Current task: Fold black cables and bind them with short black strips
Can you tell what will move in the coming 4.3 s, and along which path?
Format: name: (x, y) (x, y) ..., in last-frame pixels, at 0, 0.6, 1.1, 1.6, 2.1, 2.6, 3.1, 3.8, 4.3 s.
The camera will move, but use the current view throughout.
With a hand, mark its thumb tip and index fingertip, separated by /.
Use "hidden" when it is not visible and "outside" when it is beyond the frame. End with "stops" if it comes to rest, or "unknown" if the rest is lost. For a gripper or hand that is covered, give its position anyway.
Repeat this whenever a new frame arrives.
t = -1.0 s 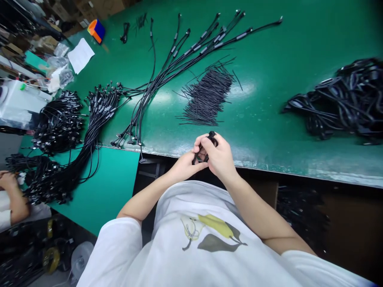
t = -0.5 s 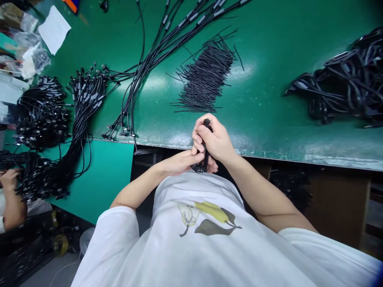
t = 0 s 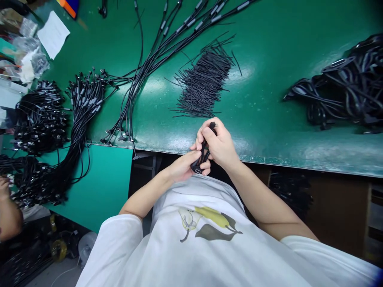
folded black cable: (204, 149) (220, 142) (200, 125) (202, 132) (204, 138) (207, 153) (201, 142) (206, 146) (203, 148)
short black twist tie: (237, 64) (237, 64) (237, 60) (210, 135) hidden hidden hidden hidden (203, 150)
left hand: (205, 151)/(209, 159) (218, 150)/(221, 155) (205, 126)/(203, 137) (205, 134)/(208, 135) (200, 146)/(204, 147) (209, 155)/(204, 161) (206, 142)/(208, 143) (208, 157)/(218, 162) (204, 149)/(214, 145)
right hand: (202, 126)/(204, 130) (234, 100)/(213, 126) (237, 65)/(244, 69) (213, 138)/(209, 135) (202, 154)/(200, 153) (204, 162)/(208, 160) (201, 147)/(204, 148) (206, 142)/(213, 150) (207, 150)/(206, 155)

